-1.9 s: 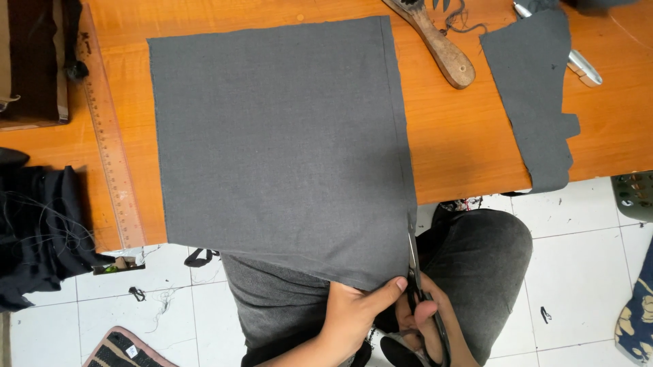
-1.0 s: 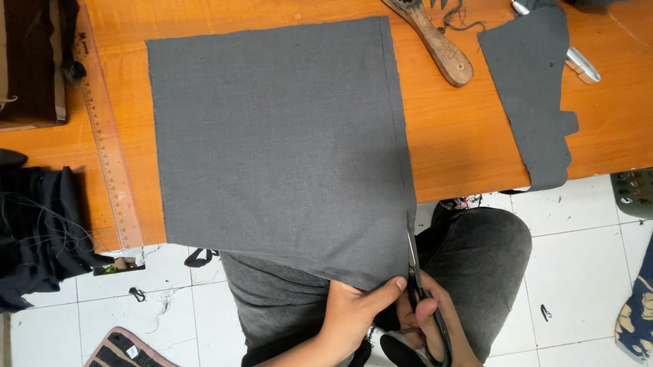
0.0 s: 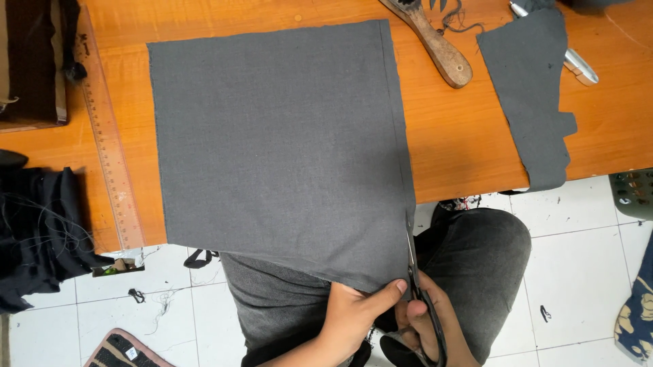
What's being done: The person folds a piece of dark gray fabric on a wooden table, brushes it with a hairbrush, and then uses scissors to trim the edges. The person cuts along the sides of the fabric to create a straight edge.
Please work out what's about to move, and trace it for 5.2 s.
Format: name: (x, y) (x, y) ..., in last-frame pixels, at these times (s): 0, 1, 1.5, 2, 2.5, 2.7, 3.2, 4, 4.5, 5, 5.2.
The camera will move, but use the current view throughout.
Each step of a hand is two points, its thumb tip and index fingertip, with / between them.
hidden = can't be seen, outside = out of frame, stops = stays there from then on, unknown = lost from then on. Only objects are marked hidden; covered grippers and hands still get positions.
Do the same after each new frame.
left hand: (402, 281)/(395, 267) (405, 284)/(399, 264) (406, 287)/(401, 273) (405, 287)/(398, 272) (406, 287)/(402, 274) (407, 287)/(401, 274) (407, 288)/(402, 275) (407, 289)/(400, 285) stops
right hand: (418, 299)/(386, 279) (432, 300)/(390, 269) (433, 303)/(395, 267) (434, 305)/(393, 297) (430, 302)/(393, 272) (426, 301)/(392, 275) (429, 298)/(392, 267) (420, 299)/(391, 270) (421, 299)/(388, 275) (421, 301)/(390, 275) (424, 304)/(387, 274)

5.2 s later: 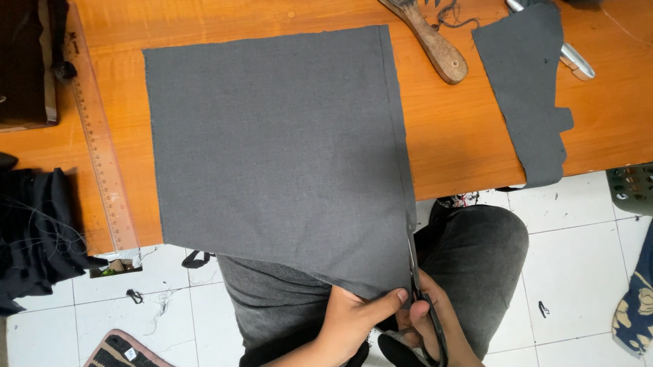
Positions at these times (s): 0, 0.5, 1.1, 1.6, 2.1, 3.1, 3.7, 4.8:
left hand: (403, 290)/(400, 279) (401, 289)/(396, 280) (401, 291)/(395, 285) (401, 291)/(394, 278) (401, 292)/(393, 277) (400, 294)/(392, 291) stops

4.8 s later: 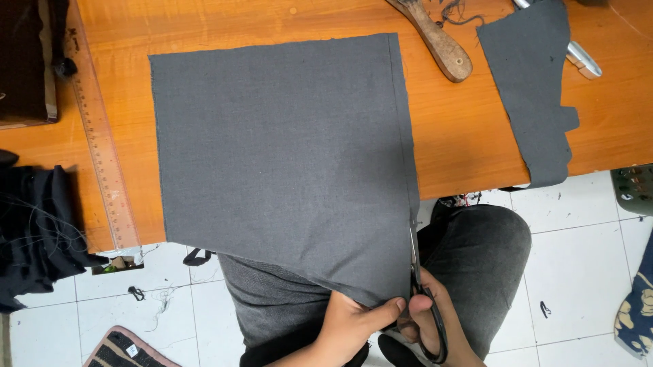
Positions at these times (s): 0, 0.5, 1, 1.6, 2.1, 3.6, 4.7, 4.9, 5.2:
left hand: (402, 299)/(397, 288) (404, 300)/(402, 291) (403, 300)/(400, 290) (403, 302)/(404, 290) (404, 305)/(404, 297) (408, 310)/(406, 313) (410, 320)/(412, 319) stops
right hand: (421, 296)/(389, 271) (421, 296)/(386, 272) (422, 296)/(387, 269) (422, 297)/(388, 273) (432, 296)/(385, 267) (428, 294)/(391, 265) (433, 295)/(393, 263) (434, 296)/(395, 259) (427, 293)/(392, 263)

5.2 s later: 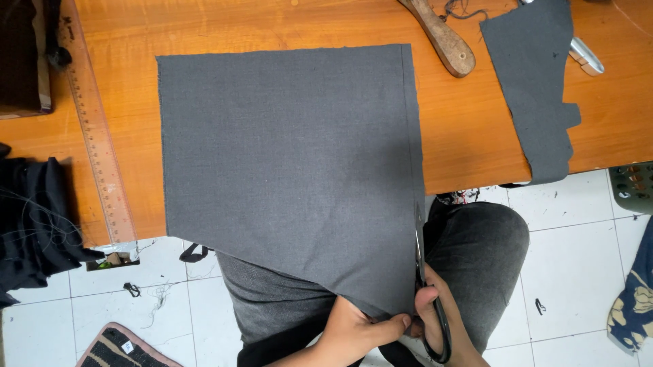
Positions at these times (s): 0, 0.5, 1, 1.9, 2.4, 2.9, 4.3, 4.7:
square piece of dark gray fabric: (292, 164) (292, 165) (292, 165) (293, 167) (295, 169) (296, 170) (301, 175) (320, 188)
black-handled scissors: (421, 276) (422, 277) (422, 277) (423, 277) (424, 276) (424, 276) (429, 285) (436, 289)
right hand: (428, 290)/(392, 260) (432, 288)/(392, 256) (428, 288)/(400, 253) (430, 285)/(395, 253) (435, 287)/(395, 252) (435, 286)/(395, 245) (448, 302)/(401, 271) (423, 297)/(409, 267)

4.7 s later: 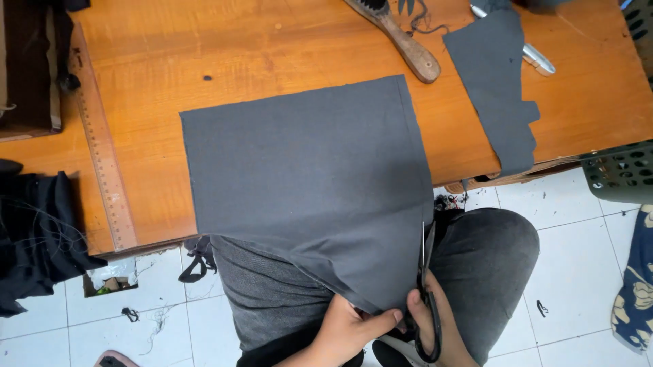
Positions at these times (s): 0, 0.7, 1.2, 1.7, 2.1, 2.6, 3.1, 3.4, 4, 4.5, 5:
square piece of dark gray fabric: (309, 192) (298, 165) (263, 125) (260, 131) (261, 126) (267, 139) (278, 144) stops
black-handled scissors: (423, 280) (421, 255) (399, 306) (440, 287) (428, 268) (405, 258) (409, 248) (407, 242) (405, 247) stops
left hand: (402, 310)/(402, 311) (344, 169)/(340, 109) (303, 128)/(301, 69) (355, 258)/(340, 236) (353, 211)/(349, 193) (367, 221)/(354, 204) (393, 235)/(379, 219) (392, 236)/(380, 221) (391, 240)/(378, 229) stops
right hand: (410, 288)/(398, 263) (398, 266)/(400, 242) (389, 304)/(363, 290) (434, 252)/(420, 276) (432, 292)/(407, 262) (409, 275)/(388, 261) (401, 255)/(382, 255) (399, 248)/(381, 251) (399, 253)/(381, 249) stops

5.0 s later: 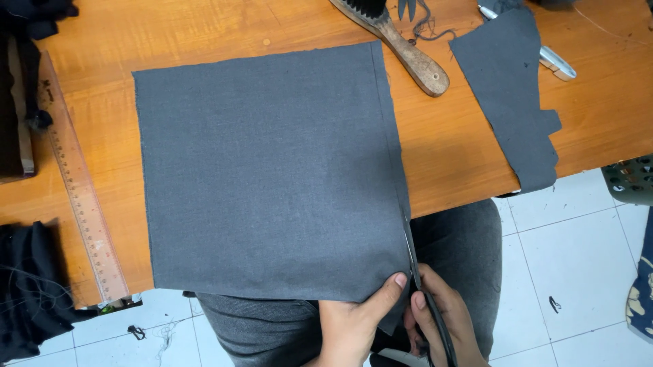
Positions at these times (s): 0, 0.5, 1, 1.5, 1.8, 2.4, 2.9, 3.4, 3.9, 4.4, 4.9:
square piece of dark gray fabric: (271, 172) (271, 172) (272, 172) (272, 173) (272, 174) (272, 174) (273, 175) (273, 178) (274, 181) stops
left hand: (400, 274)/(383, 261) (399, 275)/(381, 260) (400, 276)/(382, 261) (400, 278)/(384, 271) (399, 279)/(384, 271) (398, 280)/(385, 270) (399, 281)/(384, 266) (400, 283)/(384, 273) (398, 288)/(387, 283) (398, 289)/(384, 282) (399, 293)/(389, 288)
right hand: (411, 289)/(393, 284) (411, 287)/(391, 285) (416, 288)/(393, 291) (419, 293)/(395, 297) (418, 294)/(394, 297) (423, 295)/(389, 285) (431, 297)/(394, 265) (430, 296)/(387, 272) (445, 302)/(407, 258) (440, 298)/(397, 255) (455, 300)/(415, 264)

